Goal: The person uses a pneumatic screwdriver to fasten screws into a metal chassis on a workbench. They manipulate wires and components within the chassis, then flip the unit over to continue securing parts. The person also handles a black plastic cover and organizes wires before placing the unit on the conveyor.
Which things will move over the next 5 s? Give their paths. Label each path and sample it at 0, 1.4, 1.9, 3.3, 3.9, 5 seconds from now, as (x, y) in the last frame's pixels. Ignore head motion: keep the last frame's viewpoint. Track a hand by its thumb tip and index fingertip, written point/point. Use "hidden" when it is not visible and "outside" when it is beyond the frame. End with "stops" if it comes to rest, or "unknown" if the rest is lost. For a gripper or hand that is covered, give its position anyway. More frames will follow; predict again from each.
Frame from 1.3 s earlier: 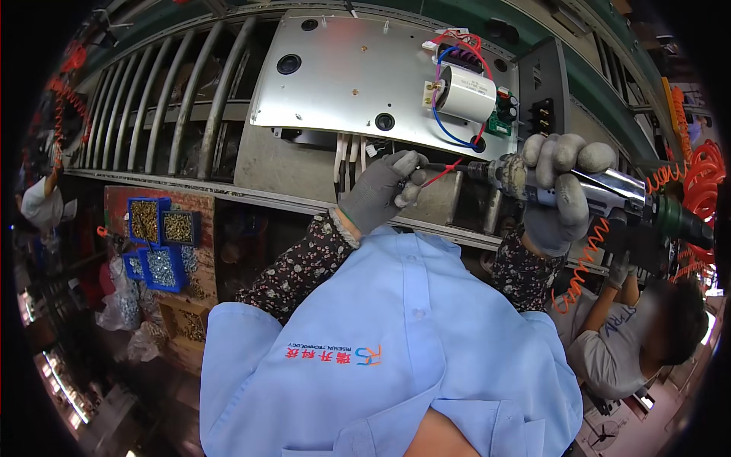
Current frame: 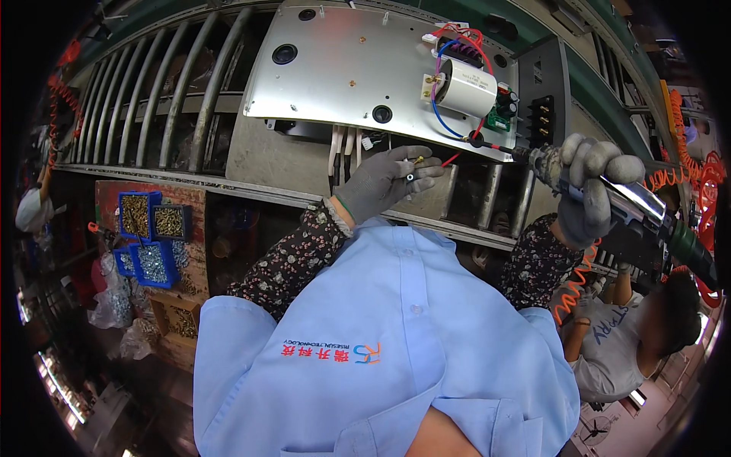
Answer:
pneumatic screwdriver: (611, 197) (588, 159) (592, 165) (586, 148) (584, 149) (579, 146)
handful of screws and nuts: (412, 169) (407, 180) hidden hidden hidden (425, 189)
left hand: (412, 160)/(427, 153) (424, 175)/(430, 176) (459, 152)/(462, 142) (462, 159)/(465, 142) (463, 158)/(466, 141) (420, 158)/(437, 161)
right hand: (590, 188)/(612, 179) (530, 132)/(559, 118) (535, 140)/(563, 125) (528, 135)/(548, 116) (523, 135)/(546, 114) (514, 119)/(531, 99)

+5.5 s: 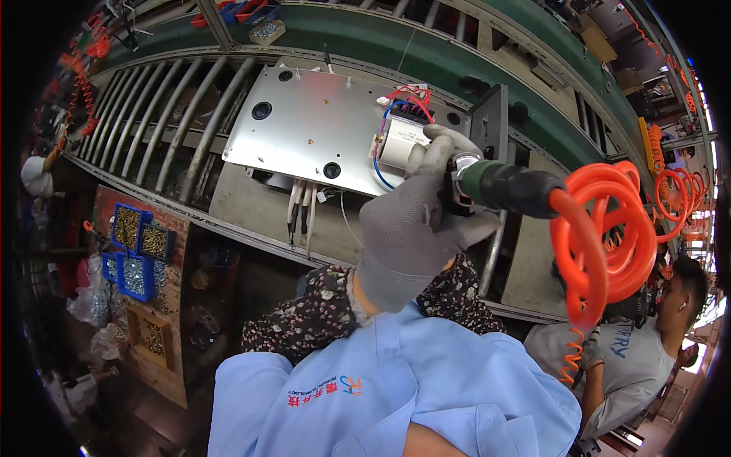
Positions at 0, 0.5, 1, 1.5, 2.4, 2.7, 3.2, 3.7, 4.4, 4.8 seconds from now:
pneumatic screwdriver: (471, 183) (495, 173) (508, 181) (510, 185) (501, 171) (499, 168) (503, 175) (508, 182) (511, 221) (465, 223)
handful of screws and nuts: hidden hidden hidden hidden hidden hidden hidden hidden (361, 229) (343, 226)
left hand: (489, 218)/(459, 145) (365, 206)/(381, 215) (423, 202)/(421, 183) (423, 205)/(423, 184) (418, 215)/(422, 209) (418, 215)/(423, 209) (421, 215)/(425, 207) (421, 216)/(424, 204) (348, 210)/(376, 204) (330, 204)/(358, 196)
right hand: (425, 153)/(443, 131) (437, 154)/(451, 133) (459, 166)/(476, 139) (462, 168)/(481, 137) (563, 206)/(522, 108) (550, 212)/(524, 115) (458, 169)/(475, 124) (455, 170)/(473, 143) (503, 228)/(526, 186) (433, 232)/(445, 187)

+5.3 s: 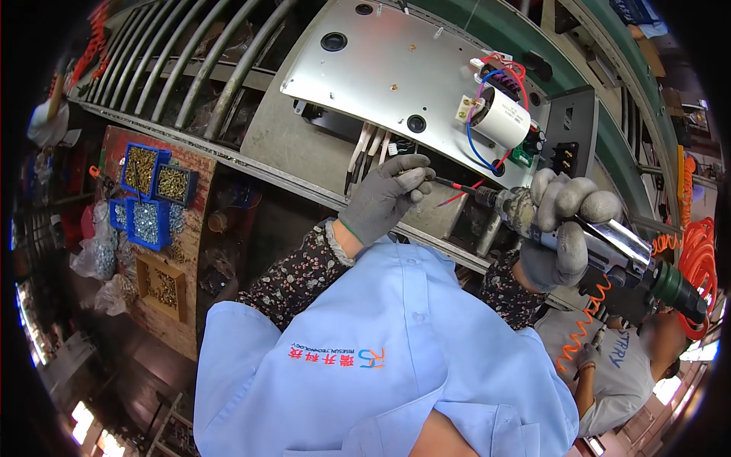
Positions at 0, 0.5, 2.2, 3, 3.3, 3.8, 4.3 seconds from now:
pneumatic screwdriver: (594, 243) (593, 246) (583, 138) (561, 90) (534, 50) (548, 85) (532, 68)
handful of screws and nuts: (409, 190) (411, 196) hidden hidden hidden (409, 171) (407, 176)
brass screw: (432, 178) (425, 194) (430, 143) (425, 134) (427, 136) (428, 129) (435, 120)
left hand: (416, 170)/(427, 161) (428, 172)/(435, 184) (410, 152)/(414, 155) (415, 179)/(414, 168) (422, 169)/(417, 170) (418, 142)/(418, 150) (400, 158)/(420, 154)
right hand: (569, 244)/(596, 207) (562, 280)/(578, 256) (568, 143)/(582, 137) (557, 106)/(563, 72) (519, 34)/(512, 17) (501, 83)/(506, 61) (488, 53)/(484, 37)

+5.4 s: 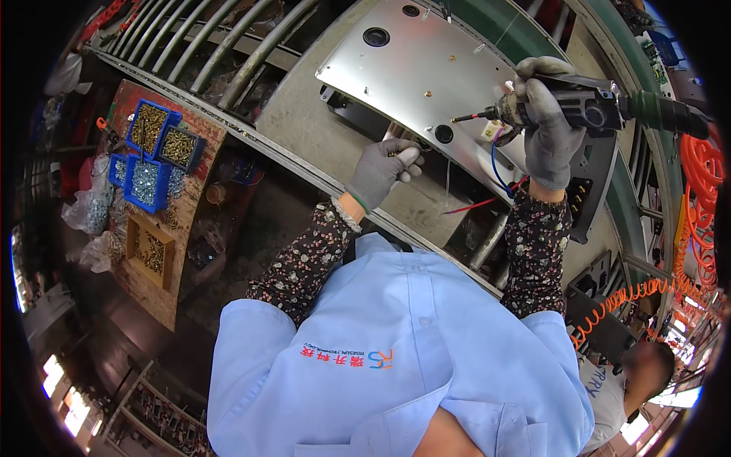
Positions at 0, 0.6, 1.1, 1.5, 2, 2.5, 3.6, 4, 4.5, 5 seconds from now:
pneumatic screwdriver: (577, 109) (567, 102) (556, 106) (549, 88) (526, 52) (577, 101) (652, 252) (679, 176) (643, 91) (638, 80)
handful of screws and nuts: (402, 163) hidden hidden hidden hidden (407, 167) (415, 128) (446, 97) hidden hidden
left hand: (417, 149)/(420, 153) (427, 147)/(431, 155) (431, 149)/(432, 132) (425, 149)/(431, 139) (427, 151)/(432, 144) (406, 152)/(417, 140) (443, 110)/(451, 134) (477, 76)/(485, 100) (521, 51)/(514, 66) (519, 47)/(517, 65)
right hand: (533, 84)/(536, 63) (525, 84)/(522, 67) (503, 94)/(506, 70) (498, 82)/(502, 59) (480, 60)/(480, 52) (535, 86)/(534, 65) (643, 243)/(673, 209) (685, 177)/(694, 147) (653, 89)/(654, 68) (645, 84)/(649, 63)

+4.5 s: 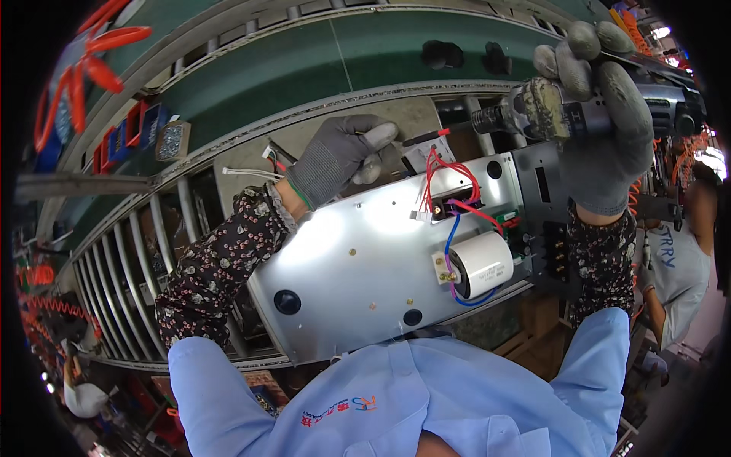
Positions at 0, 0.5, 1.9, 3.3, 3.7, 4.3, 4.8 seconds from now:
pneumatic screwdriver: (605, 112) (591, 99) (607, 159) hidden hidden (590, 71) (561, 94)
white circuit breaker with red wires: (429, 154) (429, 154) (429, 154) (418, 89) (459, 289) (480, 316) (480, 316)
brass screw: hidden (390, 139) (391, 152) hidden hidden (443, 179) (431, 159)
left hand: (389, 129)/(398, 146) (381, 121)/(399, 140) (395, 117)/(406, 159) (384, 77)/(391, 96) (428, 325)/(452, 288) (378, 109)/(387, 137) (446, 174)/(433, 197)
right hand: (621, 93)/(597, 24) (605, 100)/(589, 25) (584, 226)/(623, 171) unknown

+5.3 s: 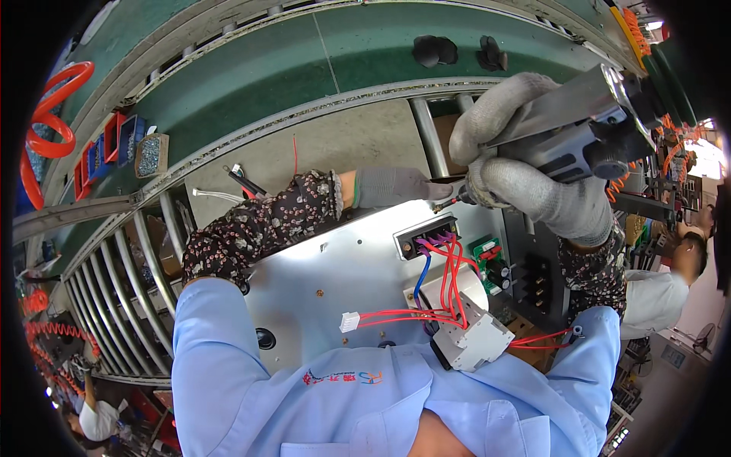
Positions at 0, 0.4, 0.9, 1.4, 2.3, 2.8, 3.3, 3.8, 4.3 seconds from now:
pneumatic screwdriver: (560, 131) (551, 131) (535, 127) (535, 124) (503, 151) (590, 248) (589, 280) (588, 285) (581, 264)
handful of screws and nuts: hidden hidden hidden hidden hidden (406, 171) (402, 150) (393, 154) hidden
brass screw: (436, 209) (443, 217) (443, 224) (442, 222) (428, 221) (422, 220) (433, 208) (436, 208) (428, 207)
left hand: (445, 200)/(430, 208) (448, 201)/(434, 208) (450, 200)/(436, 210) (448, 203)/(435, 212) (455, 192)/(443, 205) (416, 148)/(428, 162) (410, 140)/(427, 143) (415, 138)/(421, 145) (423, 205)/(424, 207)
right hand: (498, 167)/(488, 128) (477, 185)/(463, 148) (465, 179)/(448, 156) (455, 177)/(438, 149) (428, 201)/(418, 184) (509, 239)/(523, 210) (528, 297)/(552, 247) (524, 292)/(550, 261) (511, 270)/(535, 232)

